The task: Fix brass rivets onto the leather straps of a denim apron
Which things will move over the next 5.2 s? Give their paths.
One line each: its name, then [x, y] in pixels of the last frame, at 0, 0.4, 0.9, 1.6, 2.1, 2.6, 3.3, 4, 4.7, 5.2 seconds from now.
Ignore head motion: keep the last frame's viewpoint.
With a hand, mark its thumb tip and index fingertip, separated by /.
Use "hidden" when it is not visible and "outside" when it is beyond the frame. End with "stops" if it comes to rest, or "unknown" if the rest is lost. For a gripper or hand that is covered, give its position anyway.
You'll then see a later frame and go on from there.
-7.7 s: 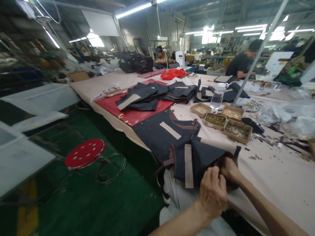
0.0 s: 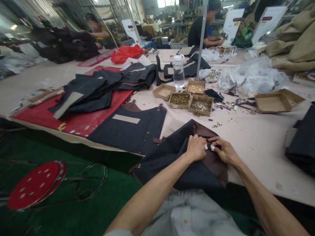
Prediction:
dark denim apron with brown lining: [183, 159] [184, 157] [180, 159] [176, 159] [179, 159] stops
left hand: [205, 148]/[206, 146] [205, 143]/[203, 139] [204, 144]/[201, 138] [199, 146]/[196, 140] [203, 146]/[201, 141] [203, 146]/[203, 143] stops
right hand: [215, 149]/[213, 149] [215, 146]/[213, 144] [217, 138]/[215, 136] [220, 126]/[220, 127] [223, 127]/[224, 128] [213, 146]/[212, 147] [213, 147]/[210, 147] [211, 147]/[207, 148] [211, 150]/[210, 151] [211, 148]/[212, 149]

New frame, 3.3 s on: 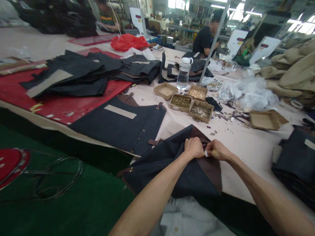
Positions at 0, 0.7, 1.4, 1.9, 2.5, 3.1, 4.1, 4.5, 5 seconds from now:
dark denim apron with brown lining: [177, 164] [179, 163] [179, 163] [178, 165] [179, 163] [177, 160] [174, 161] [180, 174] [180, 174]
small brown leather strap: hidden hidden hidden hidden hidden hidden [223, 114] [213, 156] [214, 162]
left hand: [204, 153]/[201, 150] [201, 152]/[202, 150] [200, 153]/[202, 151] [200, 153]/[202, 152] [201, 152]/[202, 150] [199, 151]/[201, 149] [203, 167]/[201, 166] [210, 156]/[210, 159] [213, 166]/[214, 164]
right hand: [211, 155]/[208, 155] [210, 155]/[205, 155] [210, 158]/[208, 158] [210, 156]/[210, 156] [212, 153]/[208, 153] [208, 153]/[207, 151] [223, 118]/[223, 118] [218, 161]/[214, 159] [218, 164]/[216, 161]

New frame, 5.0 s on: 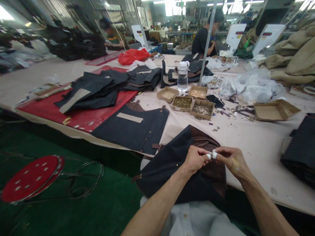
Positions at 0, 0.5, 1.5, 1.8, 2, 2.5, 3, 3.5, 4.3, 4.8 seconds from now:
small brown leather strap: [212, 155] [210, 154] [200, 150] [202, 151] [205, 151] [210, 152] [211, 153] stops
left hand: [211, 158]/[213, 156] [211, 156]/[213, 154] [196, 149]/[197, 152] [198, 151]/[199, 152] [201, 152]/[203, 153] [208, 154]/[209, 155] stops
right hand: [215, 156]/[214, 153] [214, 155]/[214, 153] [206, 153]/[205, 152] [207, 153]/[206, 153] [208, 152]/[206, 152] [213, 153]/[212, 151] [215, 152]/[212, 151] [215, 153]/[214, 152] [217, 155]/[218, 156] [215, 156]/[215, 156]

